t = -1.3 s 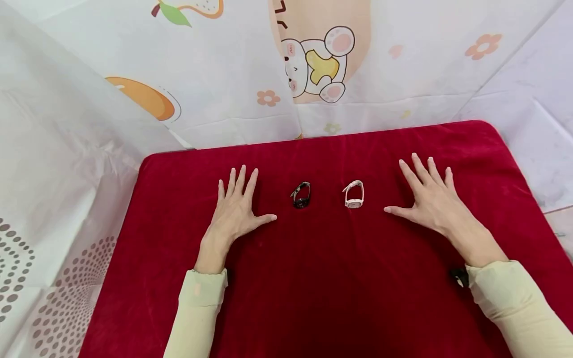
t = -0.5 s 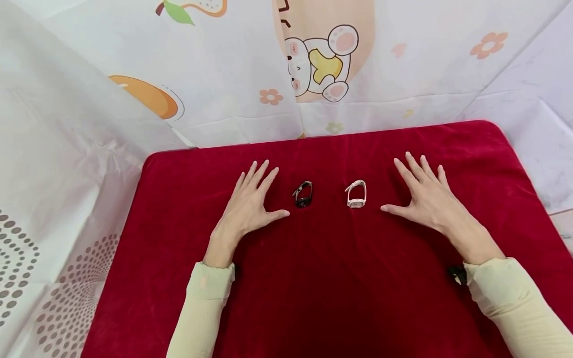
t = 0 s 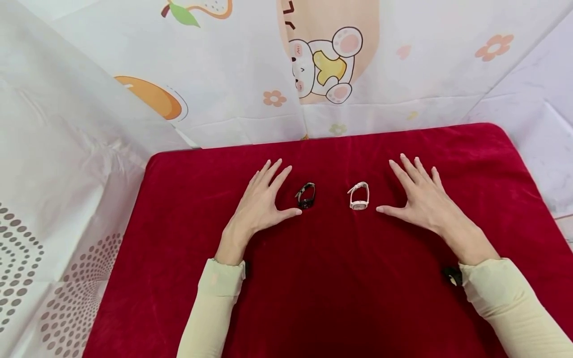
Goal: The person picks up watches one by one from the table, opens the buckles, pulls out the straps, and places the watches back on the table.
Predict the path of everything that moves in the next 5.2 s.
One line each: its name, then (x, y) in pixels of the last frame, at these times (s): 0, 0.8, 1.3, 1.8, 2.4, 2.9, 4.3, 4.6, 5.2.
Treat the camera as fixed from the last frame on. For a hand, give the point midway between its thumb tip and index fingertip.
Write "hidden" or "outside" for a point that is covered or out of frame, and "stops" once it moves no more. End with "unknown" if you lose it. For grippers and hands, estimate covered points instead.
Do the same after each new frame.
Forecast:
left hand: (294, 189) (310, 193) (319, 193) (327, 194) (337, 195) (345, 194) (352, 201) stops

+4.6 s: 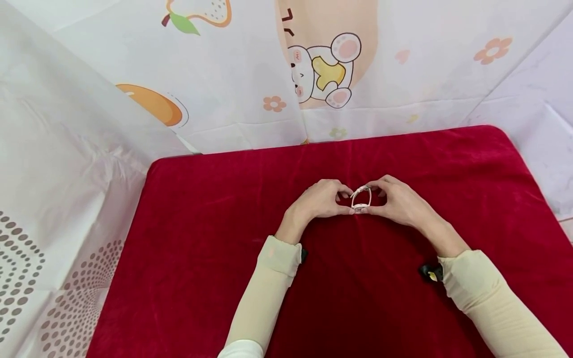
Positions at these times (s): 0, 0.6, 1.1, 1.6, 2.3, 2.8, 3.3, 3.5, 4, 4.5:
pale pink wristwatch: (361, 201) (360, 201) (362, 195) (361, 194) (360, 192) (360, 192) (360, 192) (359, 191) (357, 188) (357, 185)
left hand: (353, 205) (354, 203) (356, 199) (355, 197) (353, 192) (353, 192) (353, 190) (353, 190) (352, 186) (351, 185)
right hand: (364, 200) (363, 200) (365, 196) (364, 195) (363, 193) (368, 185) stops

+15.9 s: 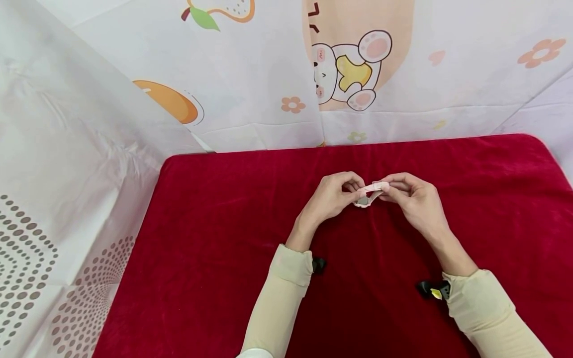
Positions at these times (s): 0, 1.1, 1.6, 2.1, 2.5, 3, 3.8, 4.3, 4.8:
right hand: (383, 184) (386, 181) (385, 182) (388, 180) stops

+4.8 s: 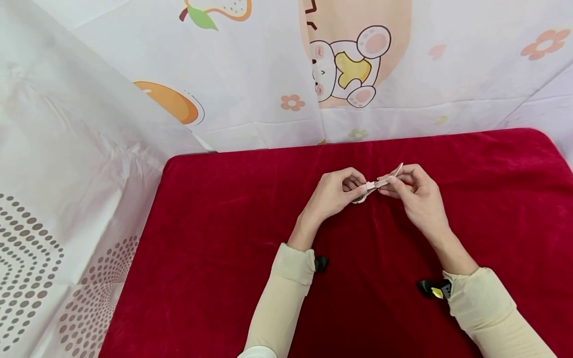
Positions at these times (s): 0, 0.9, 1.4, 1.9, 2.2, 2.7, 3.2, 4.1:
pale pink wristwatch: (374, 187) (374, 188) (373, 189) (373, 189) (373, 189) (372, 192) (370, 194) (367, 196)
right hand: (391, 179) (390, 181) (389, 181) (387, 181) (387, 181) (387, 182) (386, 182) (378, 188)

